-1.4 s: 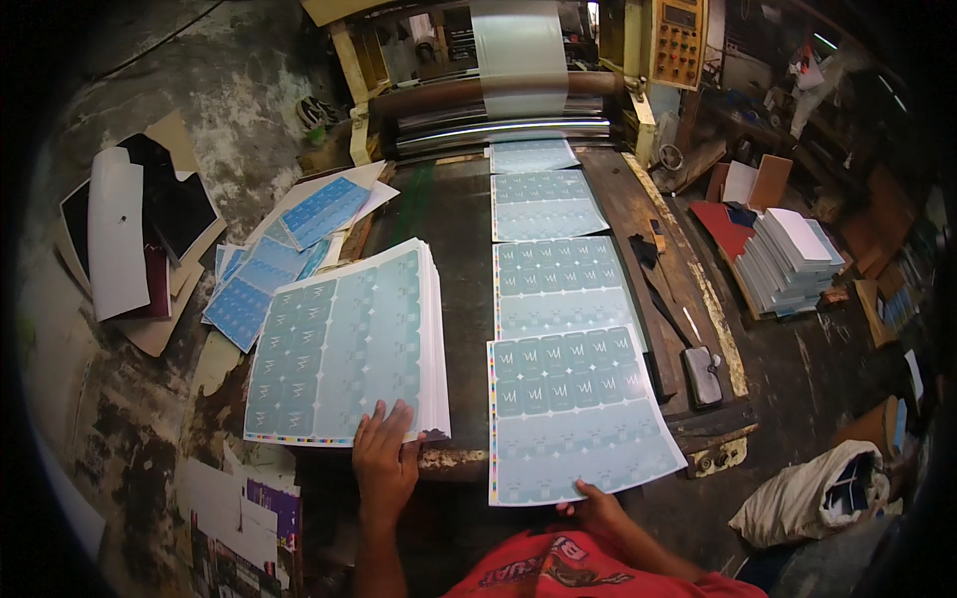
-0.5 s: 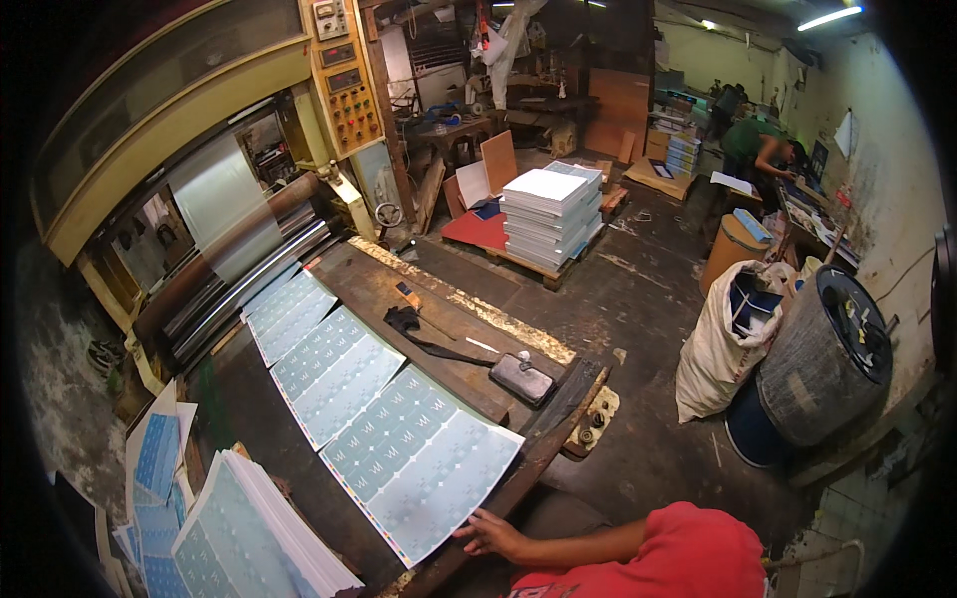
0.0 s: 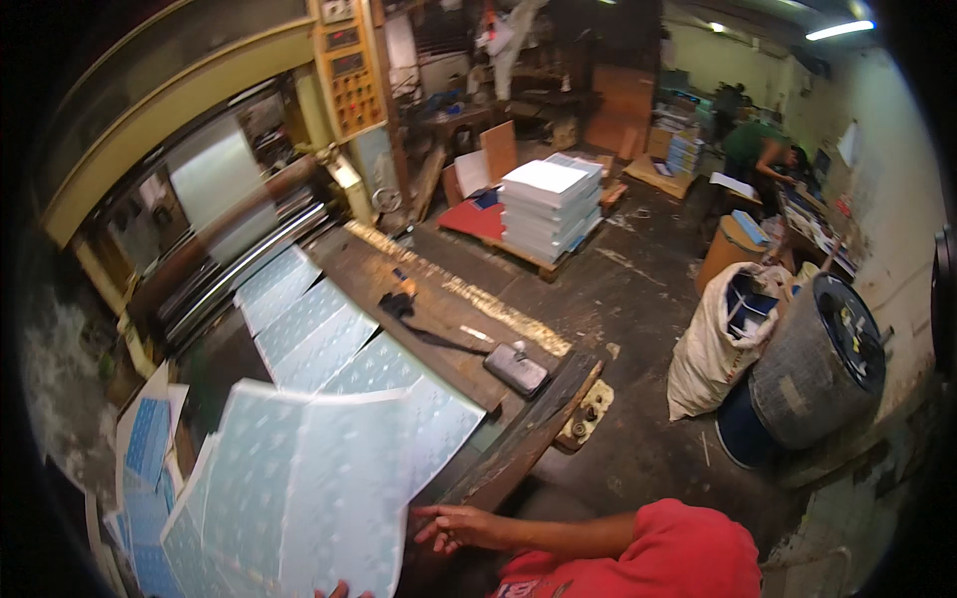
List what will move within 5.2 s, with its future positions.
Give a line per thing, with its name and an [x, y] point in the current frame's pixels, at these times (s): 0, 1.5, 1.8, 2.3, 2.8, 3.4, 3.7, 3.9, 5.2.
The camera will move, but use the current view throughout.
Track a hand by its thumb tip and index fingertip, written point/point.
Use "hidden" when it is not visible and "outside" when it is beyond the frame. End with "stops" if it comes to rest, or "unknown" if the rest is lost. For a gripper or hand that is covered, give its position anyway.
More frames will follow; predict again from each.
teal printed sheet: [307, 486] [393, 470] [375, 467] [224, 333] stops
teal printed sheet: hidden [224, 566] [218, 563] [375, 498] [411, 516] [355, 512] [343, 493] [220, 338] [220, 338]
teal printed sheet: hidden hidden hidden [227, 561] [227, 561] [227, 561] [224, 563] [232, 558] [392, 508]
left hand: outside [310, 586]/[301, 576] outside/[305, 587] [388, 597]/[356, 579] [326, 590]/[305, 581] [313, 588]/[299, 580] [297, 596]/[293, 584] outside/[319, 589] [339, 592]/[306, 575]
right hand: [441, 520]/[419, 518] [477, 498]/[467, 507] [471, 503]/[464, 493] [465, 508]/[455, 507] [514, 537]/[508, 546] [486, 497]/[475, 519] [473, 486]/[460, 499] [468, 491]/[457, 489] [501, 528]/[495, 543]

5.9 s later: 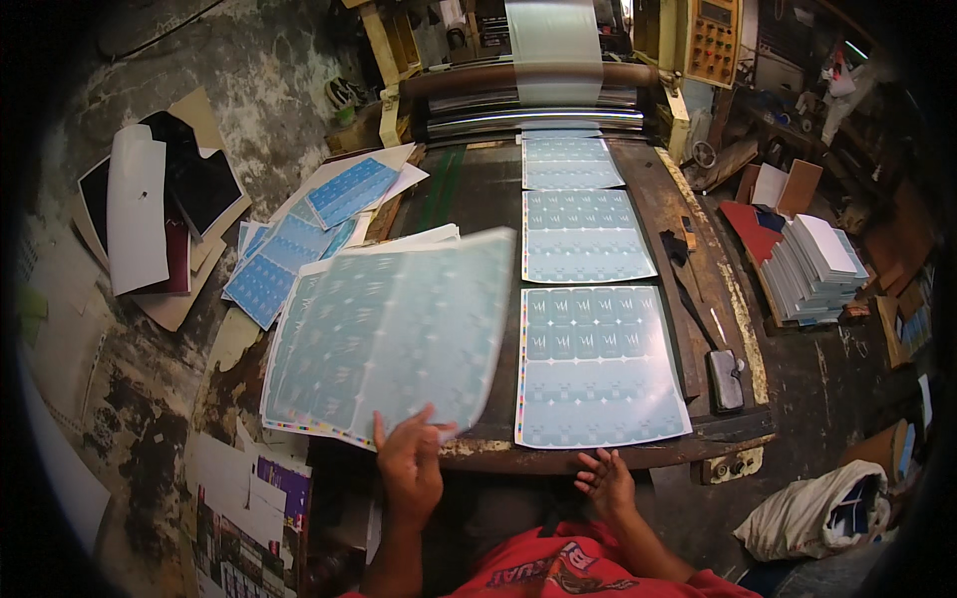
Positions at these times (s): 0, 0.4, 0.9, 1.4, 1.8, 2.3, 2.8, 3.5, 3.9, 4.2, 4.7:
teal printed sheet: [396, 341] [566, 384] [603, 423] [602, 419] [609, 381] [613, 333] [611, 141] stops
teal printed sheet: hidden hidden hidden hidden hidden hidden [522, 337] [633, 411] [608, 346] [611, 330] [616, 304]
teal printed sheet: hidden hidden hidden hidden hidden hidden [590, 362] [641, 424] [652, 424] [671, 422] [630, 390]
teal printed sheet: hidden [367, 336] [367, 336] [367, 336] [367, 336] [364, 333] [504, 337] [604, 426] [611, 430] [612, 427] [604, 395]
left hand: [429, 431]/[443, 437] [516, 505]/[507, 483] [435, 413]/[427, 403] [425, 411]/[412, 392] [430, 424]/[431, 409] [423, 420]/[423, 409] [497, 482]/[505, 472] [518, 481]/[536, 481] [518, 486]/[536, 490] [517, 486]/[537, 489] [515, 434]/[537, 440]
right hand: [618, 449]/[596, 448] [611, 452]/[596, 447] [609, 497]/[593, 500] [611, 494]/[591, 497] [618, 440]/[588, 450] [612, 385]/[584, 392] [628, 406]/[580, 394] [585, 526]/[577, 522] [575, 480]/[564, 478] [581, 448]/[572, 445] [585, 479]/[575, 465]

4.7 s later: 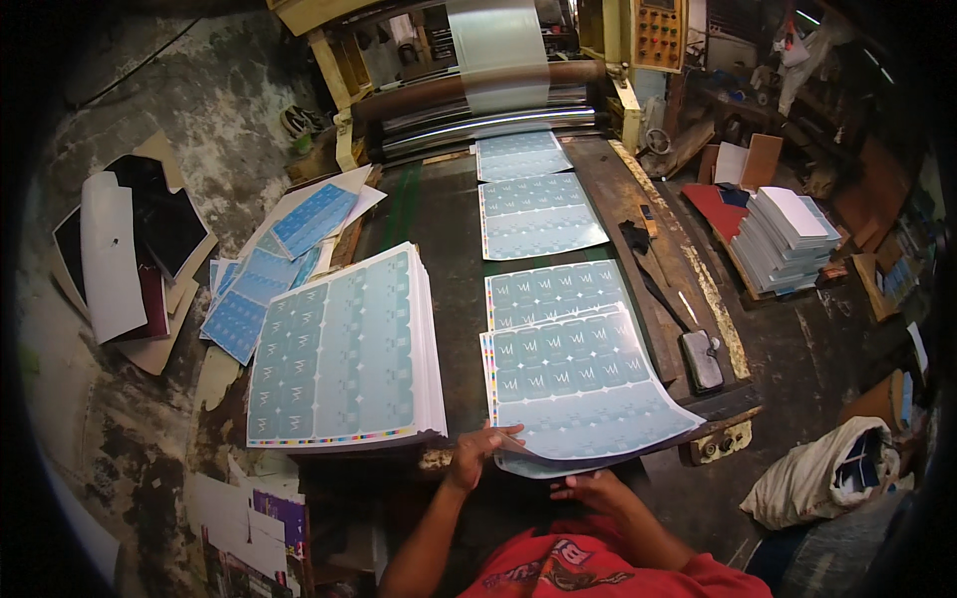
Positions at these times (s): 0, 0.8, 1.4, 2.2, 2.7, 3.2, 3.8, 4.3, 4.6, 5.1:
teal printed sheet: [558, 302] [501, 161] stops
teal printed sheet: [573, 384] [556, 354] [563, 331] [557, 266] stops
teal printed sheet: [576, 392] [582, 440] [588, 428] [575, 380] [584, 404] [576, 385] [541, 287] stops
teal printed sheet: [332, 353] [332, 353] [332, 353] [332, 353] [332, 353] [332, 353] [456, 360] [575, 414] stops
left hand: [493, 439]/[516, 443] [505, 512]/[521, 514] [504, 498]/[522, 497] [498, 442]/[515, 441] [518, 492]/[514, 446] [420, 433]/[405, 403] [484, 494]/[489, 487] [430, 439]/[395, 403] [418, 428]/[380, 393] [380, 410]/[374, 418]
right hand: [571, 475]/[560, 463] [575, 505]/[561, 505] [573, 446]/[557, 449] [558, 439]/[544, 442] [584, 475]/[567, 482] [588, 446]/[563, 461] [603, 429]/[569, 424] [597, 475]/[585, 476] [601, 483]/[588, 487] [599, 482]/[580, 490]

